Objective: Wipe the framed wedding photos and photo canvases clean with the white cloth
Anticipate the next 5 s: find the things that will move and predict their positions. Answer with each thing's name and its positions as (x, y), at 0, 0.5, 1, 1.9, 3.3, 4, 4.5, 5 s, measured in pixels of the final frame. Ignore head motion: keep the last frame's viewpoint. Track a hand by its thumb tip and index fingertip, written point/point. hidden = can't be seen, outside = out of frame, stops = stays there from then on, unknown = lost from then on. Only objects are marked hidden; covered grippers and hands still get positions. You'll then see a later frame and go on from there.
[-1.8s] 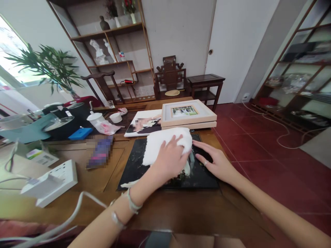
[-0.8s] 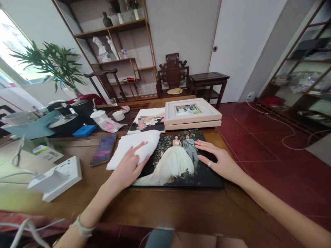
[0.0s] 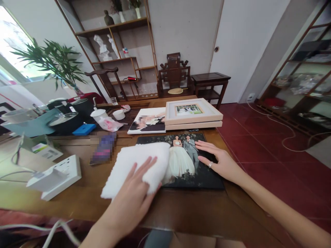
folded white cloth: (137, 169) (131, 151) (129, 166) (136, 154) (144, 175) (143, 155) (151, 155) (162, 182)
left hand: (155, 187)/(153, 192) (149, 165)/(140, 177) (136, 182)/(145, 177) (152, 168)/(148, 170) (162, 203)/(158, 206) (162, 170)/(158, 176) (170, 166)/(166, 173) (183, 215)/(181, 213)

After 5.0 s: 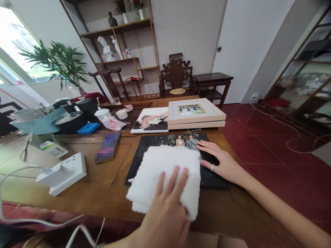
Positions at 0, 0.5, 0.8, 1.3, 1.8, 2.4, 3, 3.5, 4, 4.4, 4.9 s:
folded white cloth: (165, 180) (164, 145) (173, 174) (172, 149) (179, 165) (191, 179) (179, 140) (151, 140) (143, 146) (150, 163) (137, 170)
left hand: (187, 213)/(184, 211) (184, 158)/(180, 161) (200, 201)/(194, 198) (195, 163)/(191, 160) (204, 183)/(199, 177) (224, 210)/(214, 201) (201, 149)/(194, 149) (153, 149)/(160, 151) (153, 161)/(152, 168) (153, 188)/(165, 186) (148, 189)/(151, 201)
right hand: (199, 161)/(195, 147) (199, 162)/(194, 148) (201, 160)/(195, 146) (204, 156)/(197, 144) (206, 153)/(197, 142) (209, 150)/(200, 143) (204, 156)/(195, 146) stops

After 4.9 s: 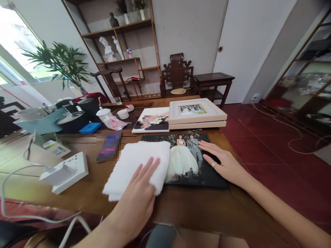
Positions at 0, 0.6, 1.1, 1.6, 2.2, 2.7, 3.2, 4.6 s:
folded white cloth: (138, 169) (142, 142) (143, 171) (139, 149) (141, 151) (150, 166) (147, 145) (173, 158)
left hand: (149, 188)/(152, 199) (151, 153)/(152, 160) (148, 198)/(155, 203) (150, 162)/(151, 170) (149, 164)/(151, 172) (160, 193)/(164, 199) (154, 159)/(158, 164) (191, 179)/(189, 174)

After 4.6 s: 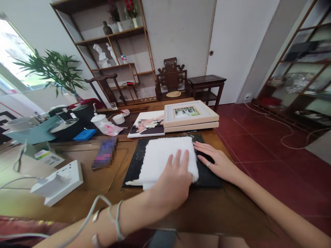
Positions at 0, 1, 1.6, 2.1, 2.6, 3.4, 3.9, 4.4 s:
folded white cloth: (169, 161) (180, 165) (170, 148) (173, 143) (137, 148) (146, 170) (136, 147) (141, 162)
left hand: (187, 181)/(185, 176) (206, 181)/(200, 168) (187, 156)/(188, 156) (185, 146)/(189, 147) (141, 160)/(145, 166) (156, 198)/(155, 203) (141, 159)/(143, 165) (158, 182)/(154, 189)
right hand: (199, 156)/(191, 148) (203, 152)/(195, 141) (200, 156)/(191, 150) stops

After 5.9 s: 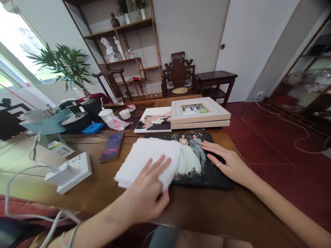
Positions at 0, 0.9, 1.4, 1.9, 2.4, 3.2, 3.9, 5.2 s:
folded white cloth: (149, 163) (154, 168) (156, 145) (170, 176) (172, 150) (180, 155) (184, 157) (159, 143)
left hand: (164, 191)/(161, 197) (175, 196)/(172, 198) (176, 156)/(172, 162) (199, 214)/(192, 208) (197, 169)/(192, 167) (210, 172)/(203, 162) (214, 168)/(207, 153) (176, 153)/(171, 158)
right hand: (208, 156)/(199, 148) (208, 156)/(199, 148) (208, 156)/(199, 149) (209, 155)/(199, 148) (208, 155)/(200, 148) (209, 155)/(200, 147) (212, 152)/(203, 142) (210, 154)/(199, 148)

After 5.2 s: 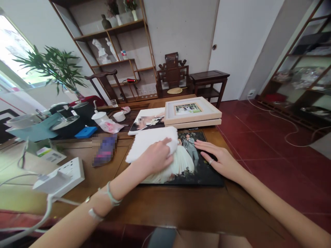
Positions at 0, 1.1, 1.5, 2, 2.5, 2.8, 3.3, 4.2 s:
folded white cloth: (153, 145) (139, 142) (140, 179) (139, 145) (138, 173) (137, 147) (132, 180) (147, 169)
left hand: (169, 154)/(165, 159) (157, 152)/(153, 159) (164, 207)/(161, 217) (156, 158)/(151, 167) (153, 201)/(155, 209) (153, 157)/(146, 172) (149, 204)/(146, 225) (166, 193)/(165, 197)

